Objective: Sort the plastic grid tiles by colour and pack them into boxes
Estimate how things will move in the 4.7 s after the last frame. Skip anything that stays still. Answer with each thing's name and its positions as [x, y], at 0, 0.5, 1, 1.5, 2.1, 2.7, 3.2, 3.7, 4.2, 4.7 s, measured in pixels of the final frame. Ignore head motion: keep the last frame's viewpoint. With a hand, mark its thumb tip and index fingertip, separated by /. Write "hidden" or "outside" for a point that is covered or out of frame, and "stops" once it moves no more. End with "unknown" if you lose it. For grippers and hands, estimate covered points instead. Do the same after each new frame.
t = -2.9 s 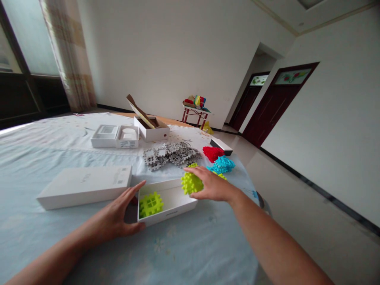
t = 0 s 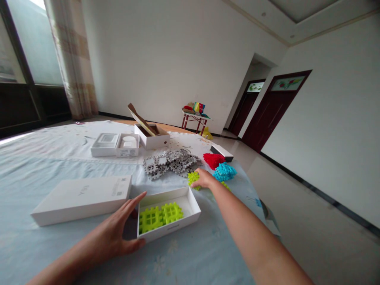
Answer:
lime green grid tile: [194, 180] [201, 184] [203, 192] [206, 207] [205, 208] [207, 206] [208, 209] [211, 201] [154, 214] [155, 211]
left hand: [138, 235]/[144, 193] [139, 232]/[144, 193] [139, 233]/[145, 193] [141, 231]/[145, 193] [141, 231]/[145, 194] [141, 232]/[143, 195] [141, 231]/[144, 194] [140, 235]/[145, 193] [140, 240]/[146, 196] [140, 242]/[145, 195]
right hand: [192, 187]/[194, 173] [199, 190]/[201, 184] [205, 196]/[201, 192] [208, 225]/[202, 201] [207, 223]/[199, 196] [210, 218]/[201, 193] [211, 223]/[202, 197] [211, 212]/[203, 190] [158, 229]/[139, 198] [156, 228]/[140, 199]

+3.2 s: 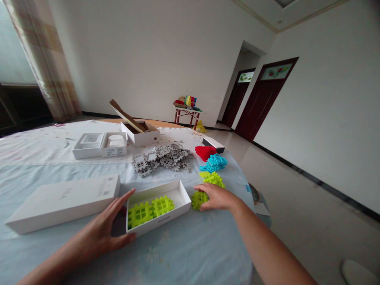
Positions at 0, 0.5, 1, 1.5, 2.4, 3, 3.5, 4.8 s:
lime green grid tile: [199, 199] [202, 192] [143, 209] [144, 207] [165, 201] [163, 205] stops
left hand: [131, 227]/[133, 191] [130, 232]/[133, 191] [130, 236]/[134, 193] [131, 238]/[133, 192] [131, 236]/[133, 191] [130, 234]/[133, 191] [130, 230]/[132, 192] [128, 229]/[131, 191]
right hand: [202, 212]/[193, 189] [202, 202]/[193, 182] [146, 224]/[124, 196] [144, 223]/[127, 197] [169, 217]/[151, 194] [168, 200]/[163, 186] [181, 182]/[178, 173] [230, 178]/[228, 176]

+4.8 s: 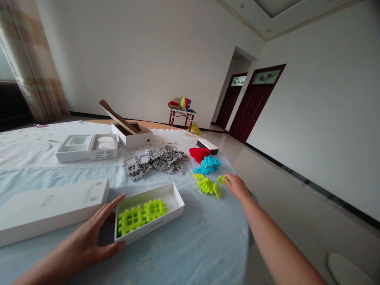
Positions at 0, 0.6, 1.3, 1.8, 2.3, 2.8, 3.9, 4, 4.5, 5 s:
lime green grid tile: [221, 181] [220, 187] [181, 188] [170, 197] [169, 197] [168, 200] [169, 203] [169, 205] [169, 199] [169, 199]
lime green grid tile: hidden hidden hidden hidden hidden hidden [215, 190] [215, 190] [215, 190] [223, 184]
left hand: [117, 237]/[121, 197] [120, 232]/[120, 197] [119, 237]/[123, 196] [119, 240]/[123, 196] [118, 240]/[123, 197] [119, 240]/[122, 197] [120, 238]/[124, 196] [123, 232]/[126, 195] [142, 237]/[154, 215] [138, 230]/[149, 211]
right hand: [224, 180]/[222, 178] [222, 191]/[220, 179] [185, 200]/[177, 174] [176, 204]/[160, 191] [173, 206]/[157, 191] [173, 200]/[167, 195] [168, 208]/[156, 212] [168, 211]/[156, 215] [208, 182]/[204, 171] [218, 190]/[218, 177]

